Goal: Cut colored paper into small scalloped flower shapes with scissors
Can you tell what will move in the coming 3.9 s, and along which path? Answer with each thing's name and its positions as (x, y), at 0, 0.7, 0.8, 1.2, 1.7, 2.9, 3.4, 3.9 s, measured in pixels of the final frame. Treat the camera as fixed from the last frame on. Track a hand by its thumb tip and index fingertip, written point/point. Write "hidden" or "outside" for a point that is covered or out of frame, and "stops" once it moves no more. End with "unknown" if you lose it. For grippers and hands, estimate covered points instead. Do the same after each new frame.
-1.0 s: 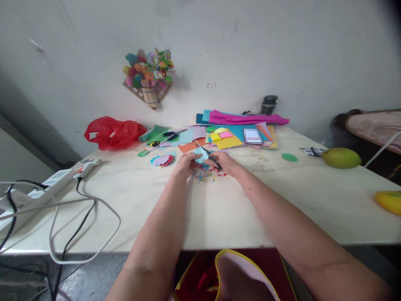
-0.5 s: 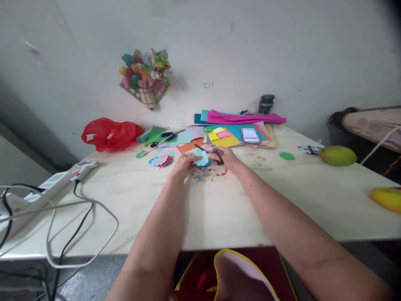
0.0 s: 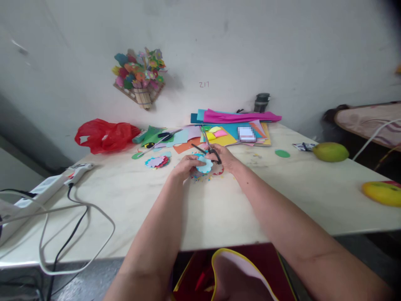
light blue scalloped paper flower: (203, 163) (200, 155) (199, 154) (193, 150) stops
left hand: (206, 164)/(203, 163) (202, 159)/(201, 157) (202, 158)/(200, 156) (195, 152)/(193, 151) stops
right hand: (206, 157)/(206, 150) (206, 157)/(207, 150) (205, 158)/(206, 151) (202, 156)/(205, 156) (198, 160)/(204, 164) stops

